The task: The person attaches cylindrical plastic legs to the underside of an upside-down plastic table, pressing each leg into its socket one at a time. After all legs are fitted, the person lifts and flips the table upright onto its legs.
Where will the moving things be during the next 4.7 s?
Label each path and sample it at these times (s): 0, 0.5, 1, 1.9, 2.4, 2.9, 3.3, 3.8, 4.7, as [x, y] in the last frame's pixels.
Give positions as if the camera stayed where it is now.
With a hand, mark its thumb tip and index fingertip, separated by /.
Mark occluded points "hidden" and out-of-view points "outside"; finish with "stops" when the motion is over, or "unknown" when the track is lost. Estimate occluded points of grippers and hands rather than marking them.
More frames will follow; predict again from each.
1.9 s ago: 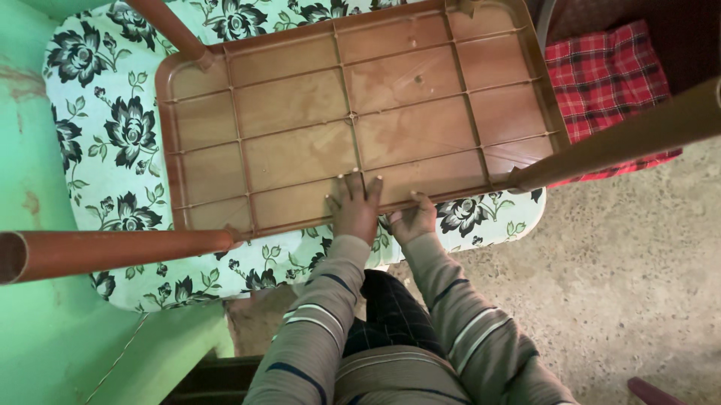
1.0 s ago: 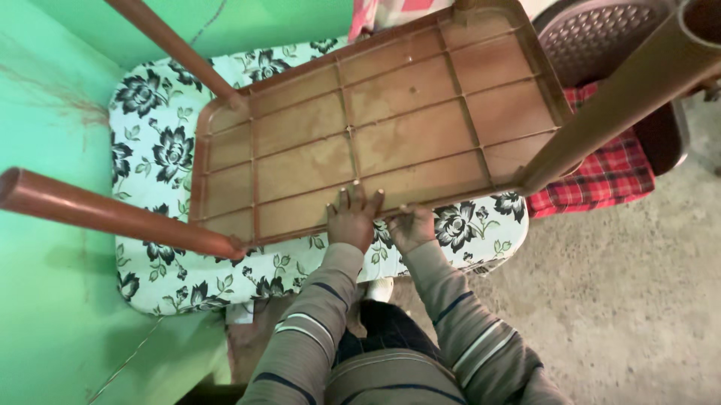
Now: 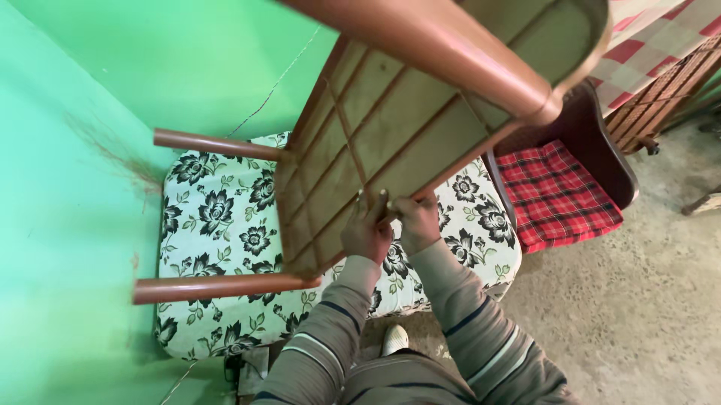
brown plastic table: [366, 133] [357, 100] [328, 107] [303, 134] [296, 141] [302, 143] [300, 136] [292, 116] [367, 107]
left hand: [382, 221]/[383, 195] [365, 194]/[374, 182] [371, 192]/[366, 184] [369, 198]/[364, 200] [370, 203]/[364, 207] [375, 195]/[370, 205] [368, 196]/[364, 202] [357, 182]/[356, 186] [399, 184]/[375, 165]
right hand: [396, 202]/[398, 189] [356, 177]/[365, 157] [338, 179]/[348, 134] [389, 203]/[379, 206] [372, 212]/[346, 216] [377, 201]/[347, 212] [364, 212]/[355, 221] [374, 197]/[358, 195] [441, 180]/[434, 179]

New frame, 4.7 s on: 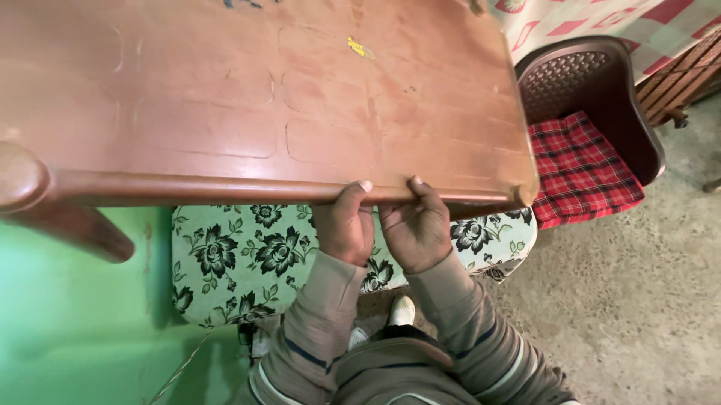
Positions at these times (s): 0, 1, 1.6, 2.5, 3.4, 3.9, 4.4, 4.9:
brown plastic table: [332, 79] [371, 83] [382, 89] [377, 113] [369, 108] [365, 104] stops
left hand: [362, 187]/[337, 157] [382, 196]/[383, 175] [384, 206]/[379, 178] [384, 221]/[381, 195] [372, 204]/[380, 198] [363, 198]/[362, 193] [416, 232]/[411, 245] [395, 179]/[388, 148]
right hand: [418, 179]/[411, 176] [439, 180]/[440, 178] [439, 182]/[443, 179] [436, 200]/[438, 195] [424, 186]/[417, 191] [418, 185]/[414, 184] [416, 190]/[407, 209] [408, 176]/[426, 131]

